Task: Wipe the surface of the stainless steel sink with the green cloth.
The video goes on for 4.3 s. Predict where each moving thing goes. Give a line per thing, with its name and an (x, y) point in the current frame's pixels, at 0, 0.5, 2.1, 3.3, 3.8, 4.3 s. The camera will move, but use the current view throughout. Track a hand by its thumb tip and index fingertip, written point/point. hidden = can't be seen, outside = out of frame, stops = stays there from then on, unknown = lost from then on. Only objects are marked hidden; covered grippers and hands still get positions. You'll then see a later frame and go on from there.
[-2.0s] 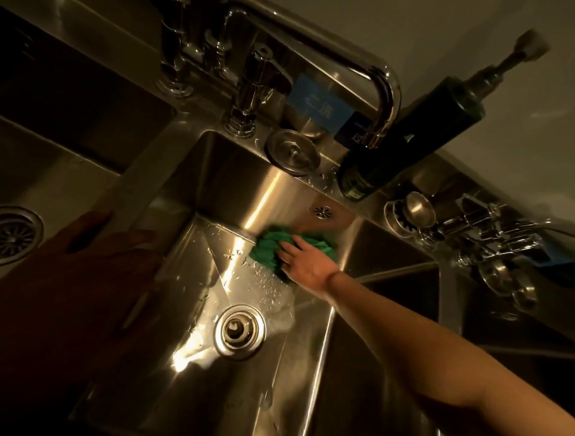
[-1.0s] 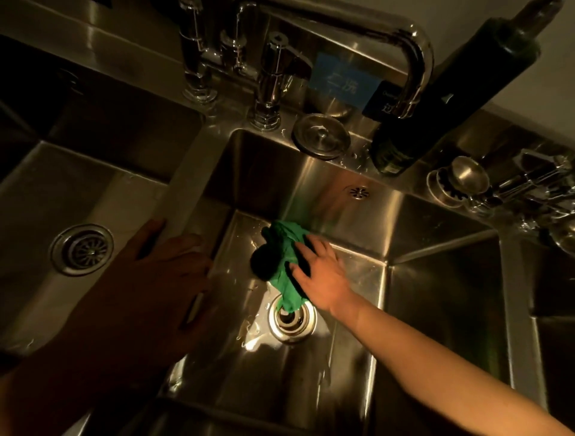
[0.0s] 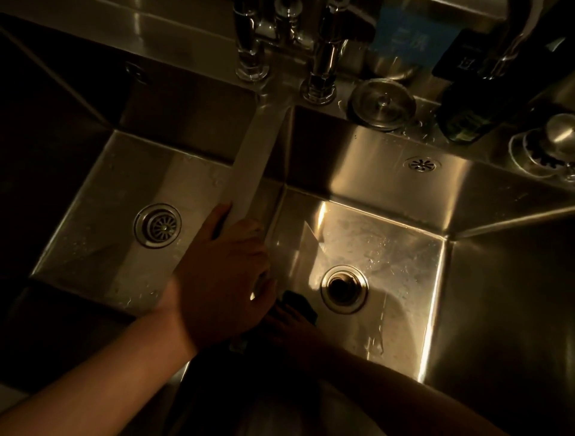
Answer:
green cloth: (289, 312) (325, 226) (418, 265) (348, 237) (410, 320) (340, 350)
right hand: (269, 351)/(256, 328) (307, 238)/(313, 207) (412, 271)/(432, 248) (340, 241)/(340, 215) (397, 339)/(401, 303) (329, 378)/(310, 351)

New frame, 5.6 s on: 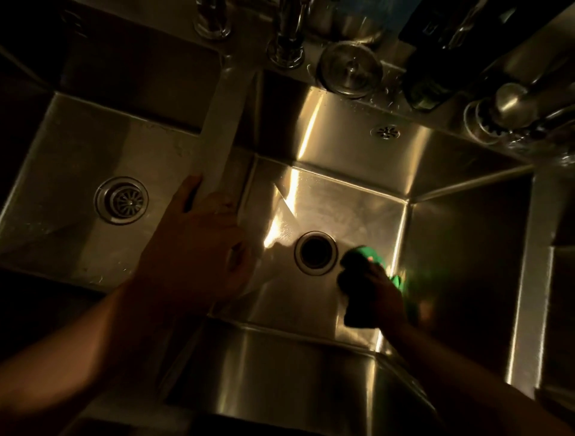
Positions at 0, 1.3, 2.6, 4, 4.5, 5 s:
green cloth: (367, 279) (329, 207) (278, 226) (289, 250) (280, 225) (275, 279)
left hand: (253, 243)/(232, 250) (244, 246)/(232, 248) (248, 249)/(237, 252) (243, 256)/(230, 256) stops
right hand: (349, 294)/(350, 274) (338, 224)/(325, 193) (260, 239)/(261, 212) (258, 268)/(253, 240) (263, 240)/(267, 211) (278, 288)/(252, 265)

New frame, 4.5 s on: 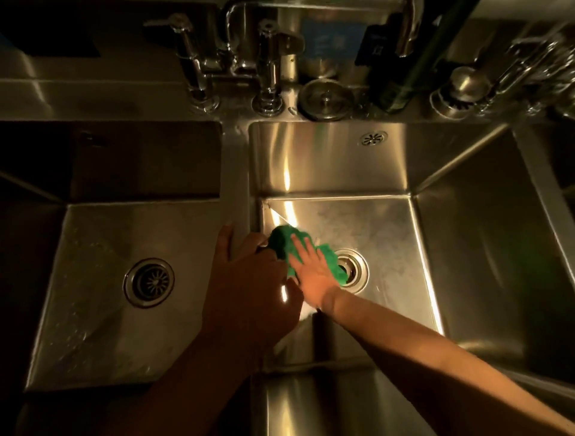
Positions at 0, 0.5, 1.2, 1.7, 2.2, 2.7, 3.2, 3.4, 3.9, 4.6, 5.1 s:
green cloth: (304, 253) (318, 308) (307, 323) (302, 258) (289, 300) (301, 265) (402, 257) (391, 278) (315, 308) (309, 306) (298, 308)
right hand: (293, 273)/(287, 245) (323, 316)/(292, 301) (320, 322)/(291, 322) (334, 243)/(336, 222) (274, 326)/(261, 283) (307, 271)/(292, 248) (394, 270)/(400, 233) (393, 300)/(382, 268) (323, 311)/(298, 310) (303, 305)/(283, 298) (279, 319)/(270, 290)

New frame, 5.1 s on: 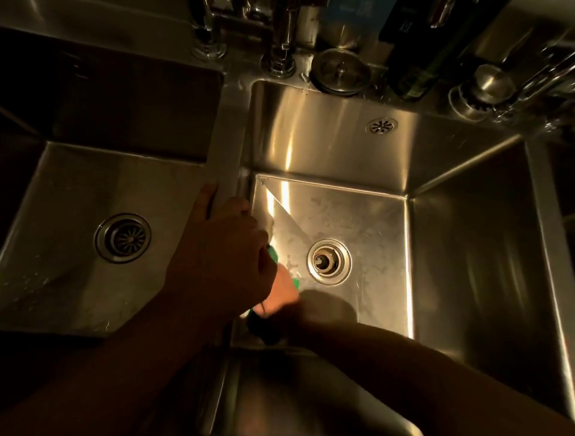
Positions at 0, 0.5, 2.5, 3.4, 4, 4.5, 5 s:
green cloth: (274, 289) (340, 273) (293, 326) (376, 221) (265, 214) (304, 265) (356, 331)
right hand: (253, 297)/(249, 267) (346, 280)/(336, 254) (319, 348)/(297, 339) (379, 224)/(392, 200) (262, 226)/(265, 206) unknown

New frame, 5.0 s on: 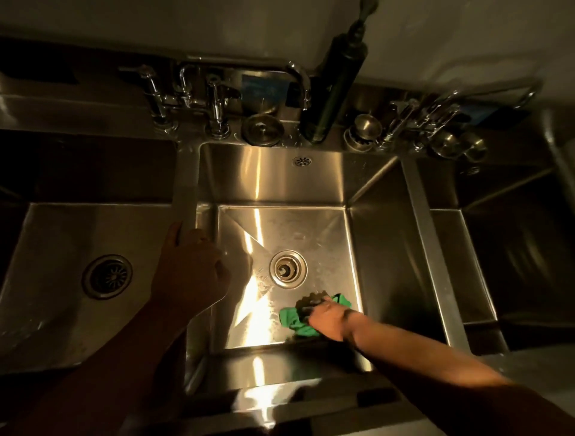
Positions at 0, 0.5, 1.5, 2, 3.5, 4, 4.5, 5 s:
green cloth: (308, 318) (337, 333) (400, 380) (468, 375) outside outside outside outside
left hand: (219, 268)/(213, 272) (231, 297)/(241, 276) outside/(335, 391) (456, 425)/(397, 363) (570, 398)/(551, 357) outside outside/(542, 347) outside/(540, 332)
right hand: (312, 323)/(302, 314) (367, 392)/(340, 320) (403, 413)/(393, 376) (482, 418)/(471, 388) outside outside outside outside

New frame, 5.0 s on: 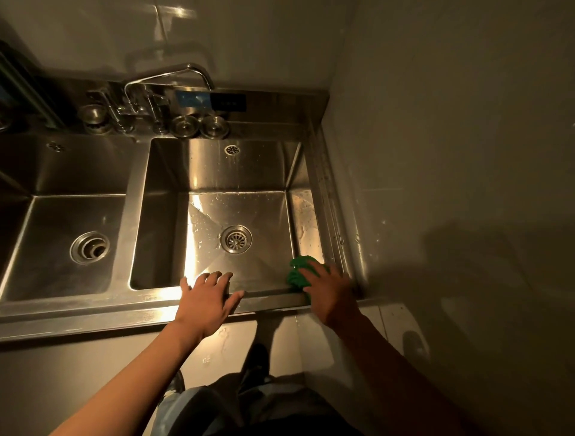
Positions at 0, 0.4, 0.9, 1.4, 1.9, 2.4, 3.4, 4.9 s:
green cloth: (304, 272) (326, 257) (322, 234) (310, 182) (303, 155) (300, 145) (260, 141) (320, 236)
left hand: (241, 290)/(231, 274) (259, 284)/(250, 271) (254, 279)/(251, 269) (201, 212)/(196, 193) (182, 188)/(167, 167) (179, 191)/(162, 166) (180, 196)/(163, 173) (289, 289)/(284, 271)
right hand: (306, 288)/(301, 267) (322, 273)/(330, 250) (313, 252)/(325, 229) (306, 190)/(313, 174) (301, 161)/(309, 146) (300, 147)/(306, 135) (265, 140)/(262, 130) (320, 256)/(324, 231)

